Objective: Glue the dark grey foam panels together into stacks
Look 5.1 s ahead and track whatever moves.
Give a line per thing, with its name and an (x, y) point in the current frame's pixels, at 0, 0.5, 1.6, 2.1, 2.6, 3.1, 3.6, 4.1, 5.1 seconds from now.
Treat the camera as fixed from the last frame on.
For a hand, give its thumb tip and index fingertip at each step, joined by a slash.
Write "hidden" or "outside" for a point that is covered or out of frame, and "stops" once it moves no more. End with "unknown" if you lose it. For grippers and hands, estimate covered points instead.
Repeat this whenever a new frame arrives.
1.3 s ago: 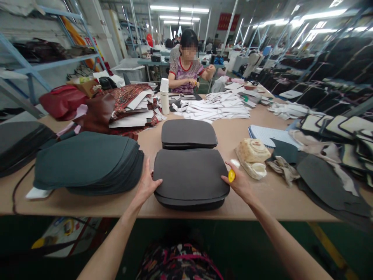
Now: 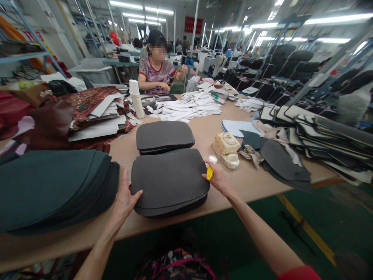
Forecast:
yellow-handled glue brush: (210, 170) (210, 172) (205, 173) (205, 173) (206, 177) (214, 169) (195, 170) stops
dark grey foam panel: (170, 177) (173, 178) (172, 181) (172, 182) (171, 187) (166, 183) stops
left hand: (142, 188)/(125, 170) (142, 191)/(126, 171) (141, 195)/(123, 175) (136, 197)/(133, 175) (137, 195)/(148, 189) (163, 173)/(165, 167) (177, 169)/(175, 159) (165, 173)/(158, 162) (81, 176)/(84, 174)
right hand: (204, 175)/(204, 161) (203, 176)/(203, 164) (205, 179)/(198, 172) (204, 178)/(197, 172) (202, 180)/(196, 176) (206, 171)/(205, 165) (188, 173)/(186, 166) (190, 177)/(189, 171) (190, 177)/(189, 170)

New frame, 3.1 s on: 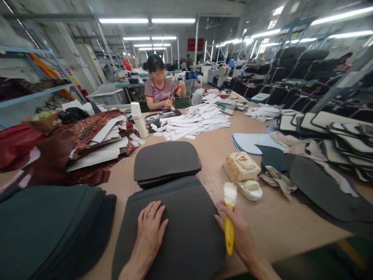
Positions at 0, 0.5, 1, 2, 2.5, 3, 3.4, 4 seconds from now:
yellow-handled glue brush: (230, 215) (203, 211) (208, 213) (207, 211) (204, 205) (165, 201) (74, 216) (209, 218)
dark green fabric panel: (38, 229) (38, 229) (38, 229) (38, 229) (5, 249) outside (11, 257) (169, 235)
left hand: (162, 218)/(166, 207) (180, 211)/(178, 195) (164, 219)/(157, 200) (60, 231)/(68, 224) (51, 230)/(60, 228) (22, 239)/(34, 234) (30, 250)/(37, 239) (126, 255)/(128, 233)
right hand: (218, 217)/(216, 207) (195, 215)/(192, 206) (198, 219)/(197, 210) (198, 219)/(197, 208) (195, 213)/(192, 201) (151, 217)/(152, 199) (61, 226)/(56, 213) (200, 222)/(200, 204)

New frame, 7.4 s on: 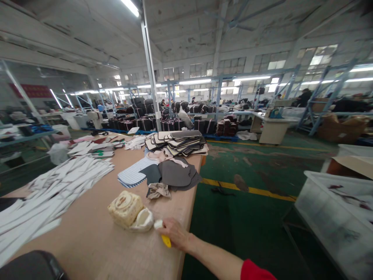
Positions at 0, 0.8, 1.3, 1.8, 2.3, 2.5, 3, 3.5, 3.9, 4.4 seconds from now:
yellow-handled glue brush: (164, 234) (160, 230) (38, 272) hidden hidden hidden hidden hidden outside outside
right hand: (163, 238)/(159, 235) (158, 234)/(156, 238) outside unknown

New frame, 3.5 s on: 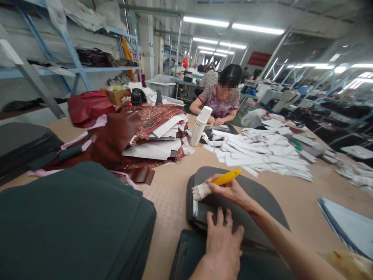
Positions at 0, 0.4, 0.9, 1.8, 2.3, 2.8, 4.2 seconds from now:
yellow-handled glue brush: (216, 184) (226, 157) (249, 162) (316, 212) outside (238, 222) outside
left hand: (246, 253)/(243, 229) (245, 253)/(243, 228) (247, 252)/(245, 226) (227, 230)/(244, 224) (223, 203)/(223, 190) (209, 197)/(209, 187) (269, 253)/(264, 223)
right hand: (209, 184)/(208, 182) (218, 155)/(218, 157) (243, 162)/(242, 163) (310, 206)/(303, 207) outside/(366, 271) (229, 218)/(228, 224) outside

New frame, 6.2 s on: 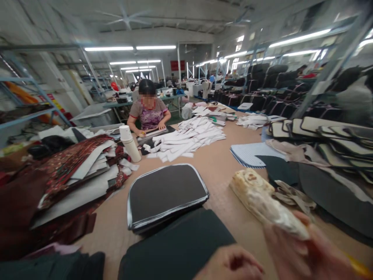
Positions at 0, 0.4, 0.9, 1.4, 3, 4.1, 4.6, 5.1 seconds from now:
yellow-handled glue brush: (309, 237) (267, 204) (250, 196) (217, 169) (329, 121) hidden hidden hidden
dark grey foam panel: (167, 194) (167, 194) (167, 194) (155, 187) (258, 116) hidden hidden hidden
left hand: (263, 279)/(258, 271) (171, 215)/(174, 195) (168, 210)/(173, 196) (155, 201)/(159, 197) unknown
right hand: (300, 223)/(286, 219) (273, 199)/(260, 192) (241, 191)/(236, 186) (205, 180)/(205, 165) (299, 126)/(301, 121) unknown

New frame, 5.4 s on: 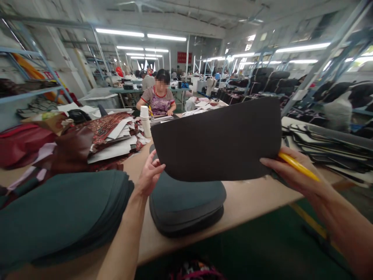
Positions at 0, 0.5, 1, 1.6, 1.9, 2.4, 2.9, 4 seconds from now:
yellow-handled glue brush: (290, 161) (234, 169) (229, 175) (226, 178) (225, 179) (224, 176) (223, 176) (219, 183)
dark grey foam panel: (219, 142) (191, 171) (189, 180) (188, 183) (187, 183) (187, 181) (186, 182) (186, 186)
left hand: (167, 166)/(159, 149) (160, 186)/(140, 174) (158, 191)/(140, 180) (159, 191)/(142, 179) (159, 192)/(144, 177) (159, 190)/(147, 175) (160, 191)/(148, 175) (156, 196)/(154, 177)
right hand: (260, 160)/(259, 145) (224, 172)/(224, 160) (220, 179)/(220, 166) (217, 182)/(218, 169) (217, 183)/(217, 169) (217, 183)/(216, 169) (218, 184)/(216, 170) (217, 188)/(210, 182)

